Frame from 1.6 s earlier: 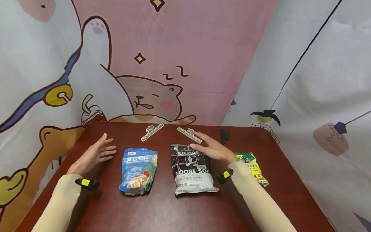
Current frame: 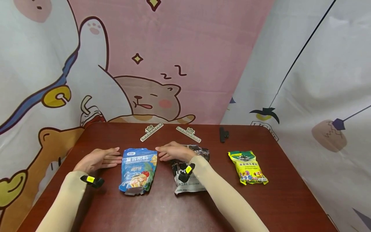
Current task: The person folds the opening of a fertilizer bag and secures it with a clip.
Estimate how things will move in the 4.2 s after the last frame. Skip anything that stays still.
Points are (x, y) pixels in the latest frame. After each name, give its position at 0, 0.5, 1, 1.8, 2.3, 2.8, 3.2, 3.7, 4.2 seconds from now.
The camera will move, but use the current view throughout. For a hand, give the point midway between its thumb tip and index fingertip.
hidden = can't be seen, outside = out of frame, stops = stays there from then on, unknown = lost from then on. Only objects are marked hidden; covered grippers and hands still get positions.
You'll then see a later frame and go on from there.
blue fertilizer bag: (139, 171) (138, 171) (138, 171) (139, 169) (139, 167) (140, 163) (141, 161) (141, 158) (141, 156)
left hand: (122, 150) (126, 156) (127, 157) (131, 156) (130, 150) (129, 145) (128, 142) (126, 141) (125, 143)
right hand: (160, 150) (159, 154) (160, 155) (159, 157) (159, 152) (160, 147) stops

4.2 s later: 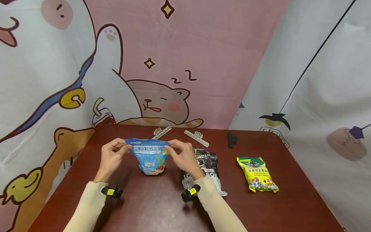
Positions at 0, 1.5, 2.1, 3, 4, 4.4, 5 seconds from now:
left hand: (134, 145) (136, 145) (139, 148) (139, 149) (154, 150) (155, 150) (150, 150)
right hand: (168, 148) (165, 146) (165, 148) (165, 148) (154, 149) (155, 149) (158, 149)

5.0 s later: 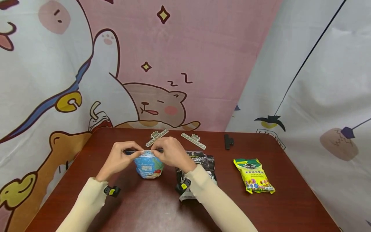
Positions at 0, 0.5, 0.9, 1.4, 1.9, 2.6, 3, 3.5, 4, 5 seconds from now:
left hand: (147, 152) (144, 152) (144, 151) (139, 152) (138, 152) (134, 152) (132, 151) (133, 150) (131, 145) (150, 129)
right hand: (154, 152) (157, 152) (157, 151) (159, 151) (160, 150) (163, 151) (166, 151) stops

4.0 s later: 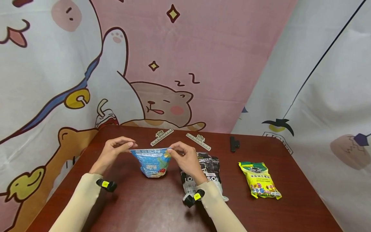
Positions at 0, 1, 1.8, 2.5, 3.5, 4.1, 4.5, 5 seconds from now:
white piano-pattern clip: (162, 137) (162, 137) (162, 137) (162, 137) (160, 137) (159, 135) (158, 132) (155, 129)
left hand: (137, 143) (155, 128) (163, 132) (166, 134) (166, 134) (163, 132) (161, 129) (158, 125)

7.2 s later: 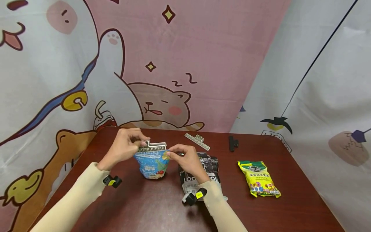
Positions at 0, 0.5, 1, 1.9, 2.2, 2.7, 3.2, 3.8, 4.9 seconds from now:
blue fertilizer bag: (152, 164) (153, 164) (154, 164) (154, 164) (153, 164) (153, 164) (153, 163) (147, 165) (144, 166)
left hand: (151, 142) (153, 146) (155, 148) (157, 149) (151, 150) (139, 152) (138, 150) stops

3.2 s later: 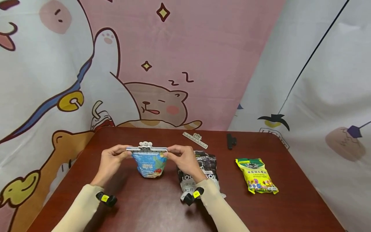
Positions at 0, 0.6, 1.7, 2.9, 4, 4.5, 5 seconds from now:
blue fertilizer bag: (150, 162) (144, 164) (141, 165) stops
left hand: (135, 149) (132, 146) (133, 148) (135, 156) (153, 133) (170, 138) (177, 150)
right hand: (168, 153) (163, 150) (162, 152) (164, 159) (187, 143) (208, 142) (220, 149)

